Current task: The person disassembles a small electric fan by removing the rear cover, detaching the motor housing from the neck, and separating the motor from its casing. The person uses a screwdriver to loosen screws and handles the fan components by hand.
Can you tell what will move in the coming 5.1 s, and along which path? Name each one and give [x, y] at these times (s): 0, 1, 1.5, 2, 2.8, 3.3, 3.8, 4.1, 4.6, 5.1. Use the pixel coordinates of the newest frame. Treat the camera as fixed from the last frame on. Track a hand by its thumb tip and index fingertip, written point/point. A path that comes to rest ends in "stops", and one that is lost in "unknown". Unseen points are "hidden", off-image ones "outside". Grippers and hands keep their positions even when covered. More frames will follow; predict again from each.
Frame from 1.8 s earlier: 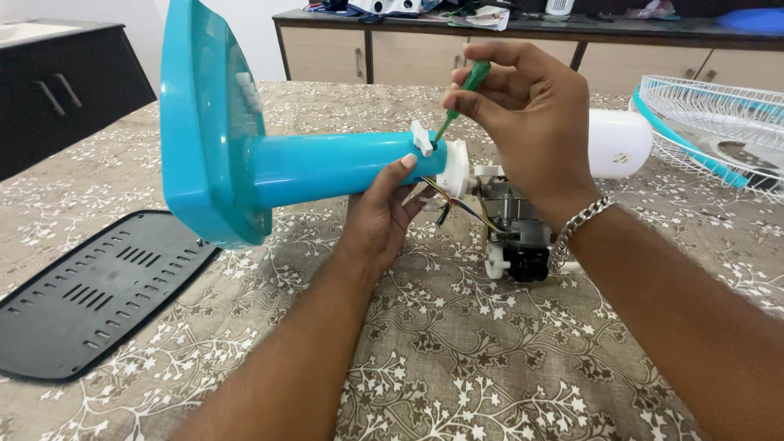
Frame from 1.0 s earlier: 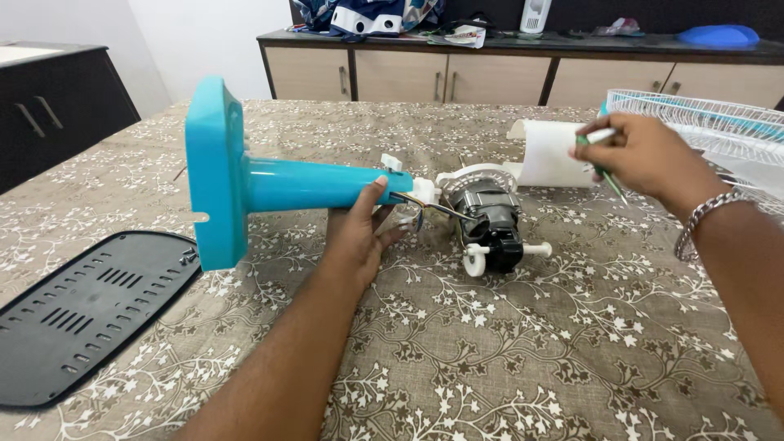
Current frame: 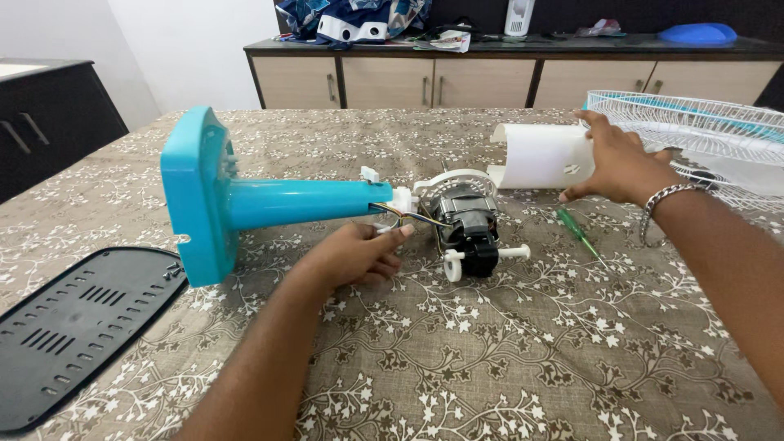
teal fan stand with motor: [294, 202] [294, 202] [290, 201] [297, 172] [307, 144] [302, 146] [305, 150] [307, 151] [300, 149] [272, 182]
white vented motor cover: [545, 156] [561, 76] [622, 243] [648, 256] [522, 210] [503, 212] [435, 203] [447, 196] [461, 208] [463, 237]
left hand: [409, 229]/[399, 252] [465, 285]/[471, 169] [467, 293]/[483, 201] [480, 250]/[498, 204] [457, 246]/[478, 134] [431, 194]/[441, 124] [458, 257]/[451, 120] [496, 240]/[491, 151] [451, 201]/[439, 148] [476, 147]/[438, 154]
right hand: [560, 204]/[583, 119] [637, 66]/[542, 101] [674, 203]/[614, 247] [692, 204]/[614, 255] [597, 184]/[532, 214] [580, 176]/[531, 219] [530, 161]/[477, 200] [519, 152]/[483, 205] [523, 154]/[472, 184] [506, 214]/[478, 206]

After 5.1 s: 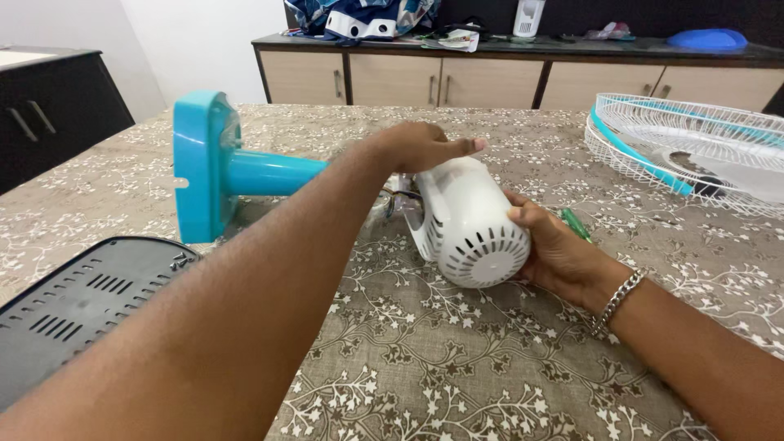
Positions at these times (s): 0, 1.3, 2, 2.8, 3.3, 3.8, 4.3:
teal fan stand with motor: [279, 174] [202, 178] [249, 120] [222, 153] [223, 156] [242, 155] [243, 150]
white vented motor cover: [469, 223] [446, 225] [477, 61] [465, 82] [477, 99] [481, 122] [493, 158]
left hand: [483, 144]/[445, 151] [466, 153]/[432, 171] [455, 1]/outside [408, 65]/outside [398, 70]/outside [437, 108]/outside [457, 190]/[425, 44]
right hand: [511, 211]/[483, 203] [483, 263]/[503, 193] [537, 83]/[552, 65] [519, 125]/[556, 68] [542, 138]/[575, 81] [527, 181]/[504, 133] [512, 219]/[543, 153]

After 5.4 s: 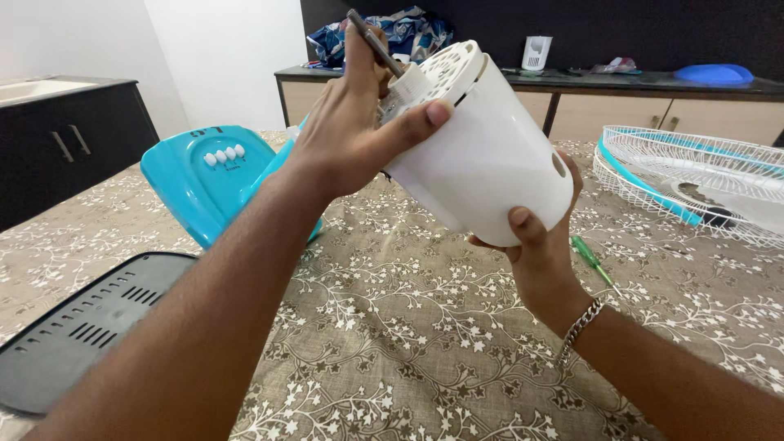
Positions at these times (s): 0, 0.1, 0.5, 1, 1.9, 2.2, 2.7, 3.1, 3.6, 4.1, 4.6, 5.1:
teal fan stand with motor: [270, 174] [269, 174] [282, 170] [262, 175] [277, 175] [273, 176] [272, 186] [262, 203] [250, 180] [296, 227] [306, 227] [280, 187]
white vented motor cover: [483, 157] [483, 162] [498, 170] [491, 159] [485, 174] [484, 176] [482, 175] [488, 182] [487, 186] [491, 185] [492, 198] [490, 187]
left hand: [435, 121]/[360, 15] [444, 114]/[379, 18] [483, 117]/[414, 42] [471, 97]/[392, 27] [489, 118]/[420, 58] [490, 122]/[411, 41] [419, 59]/[398, 78] [377, 217]/[347, 130] [335, 200]/[349, 158] [332, 252]/[354, 235] [327, 249]/[362, 217] [431, 227]/[438, 160]
right hand: [516, 210]/[549, 152] [525, 208]/[542, 162] [529, 225]/[497, 201] [520, 212]/[511, 186] [503, 224]/[510, 192] [514, 223]/[502, 207] [524, 218]/[495, 222] [531, 208]/[487, 213] [520, 203]/[491, 223] [540, 160]/[527, 201] [518, 204]/[559, 198] [510, 168]/[558, 159]

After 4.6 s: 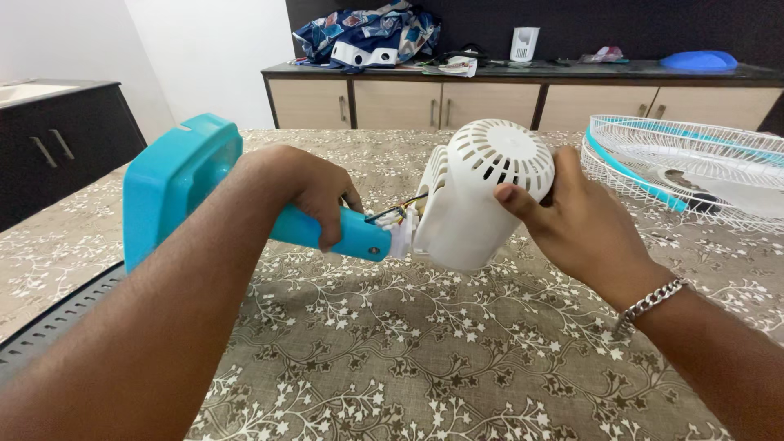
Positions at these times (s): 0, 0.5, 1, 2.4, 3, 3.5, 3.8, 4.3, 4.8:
teal fan stand with motor: [294, 227] [267, 187] [276, 187] [283, 193] [258, 164] [266, 188] [290, 178] [312, 179] [328, 181]
white vented motor cover: [481, 194] [479, 182] [479, 175] [475, 180] [462, 181] [444, 218] [454, 228] [468, 247] [473, 248]
left hand: [317, 249]/[352, 216] [421, 224]/[427, 156] [435, 219]/[419, 161] [424, 254]/[408, 195] [400, 196]/[401, 135] [386, 173]/[393, 148] [375, 179]/[401, 149] [374, 222]/[372, 245] [462, 261]/[435, 192]
right hand: [507, 199]/[548, 192] [499, 162]/[547, 152] [478, 204]/[539, 147] [448, 232]/[493, 175] [542, 145]/[445, 175] [482, 192]/[468, 169] [475, 218]/[503, 157] [486, 260]/[510, 178] [484, 264]/[519, 181]

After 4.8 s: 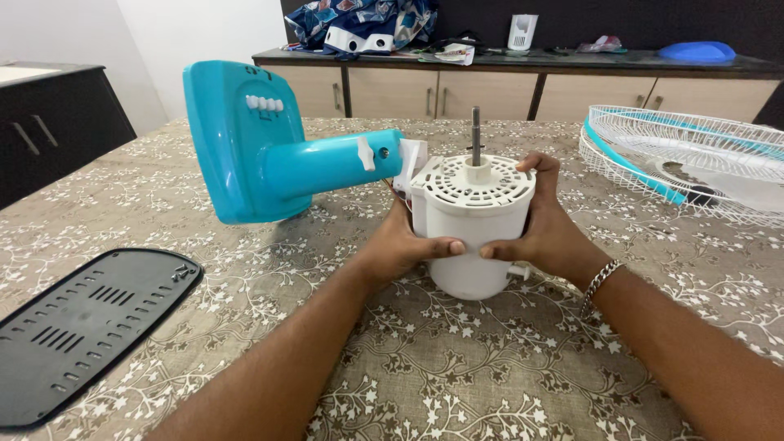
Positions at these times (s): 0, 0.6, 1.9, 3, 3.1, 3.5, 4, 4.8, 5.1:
teal fan stand with motor: [321, 165] [254, 135] [304, 192] [341, 193] [333, 198] [328, 201] [311, 207] [299, 205] [295, 203]
white vented motor cover: [470, 235] [467, 198] [457, 227] [462, 231] [459, 234] [461, 234] [457, 234] [456, 233] [462, 230]
left hand: [459, 248]/[431, 178] [470, 231]/[435, 156] [423, 128]/[436, 119] [485, 145]/[463, 171] [486, 149]/[449, 177] [490, 147]/[459, 166] [467, 151]/[464, 166] [405, 177]/[424, 171] [410, 180]/[431, 160]
right hand: [482, 252]/[518, 166] [479, 206]/[516, 115] [454, 244]/[499, 150] [464, 257]/[508, 179] [463, 260]/[509, 179] [463, 263]/[506, 182] [459, 269]/[505, 179] [459, 266]/[501, 177] [459, 261]/[503, 171]

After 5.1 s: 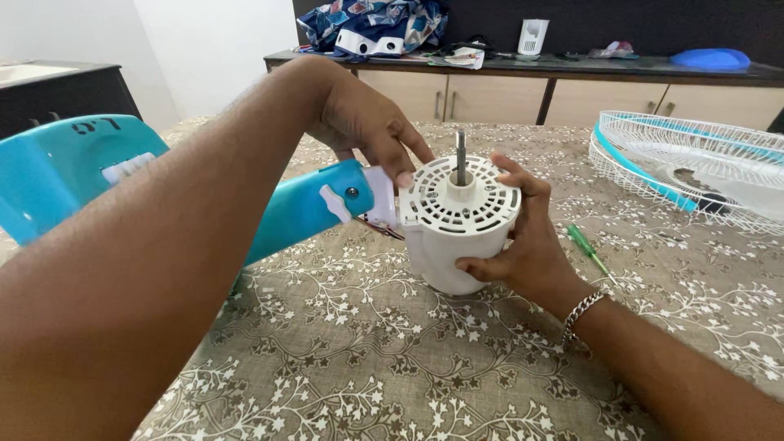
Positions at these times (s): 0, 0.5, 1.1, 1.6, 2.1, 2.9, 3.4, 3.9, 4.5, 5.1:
green screwdriver: [587, 249] [587, 249] [587, 249] [587, 249] [587, 249] [587, 249] [587, 249] [586, 239] [451, 64] [483, 101]
teal fan stand with motor: [294, 211] [305, 213] [318, 210] [273, 195] [276, 203] [239, 144] [271, 181] [266, 215] [268, 212] [263, 203]
white vented motor cover: [458, 238] [459, 238] [460, 234] [459, 231] [460, 231] [458, 180] [463, 231] [455, 232] [458, 230] [465, 237]
left hand: [406, 188]/[428, 168] [407, 215]/[410, 207] [406, 219]/[407, 204] [436, 256]/[400, 281] [365, 189]/[363, 171] [390, 99]/[373, 102] [406, 157]/[396, 152] [407, 201]/[391, 168] [426, 223]/[403, 172] [438, 232]/[419, 171]
right hand: [456, 268]/[499, 180] [455, 266]/[495, 178] [456, 260]/[502, 172] [464, 246]/[506, 164] [462, 247]/[510, 166] [579, 173]/[577, 167] [549, 226]/[577, 219] [581, 228]/[582, 236] [523, 9]/[495, 35] [515, 64]/[502, 78]

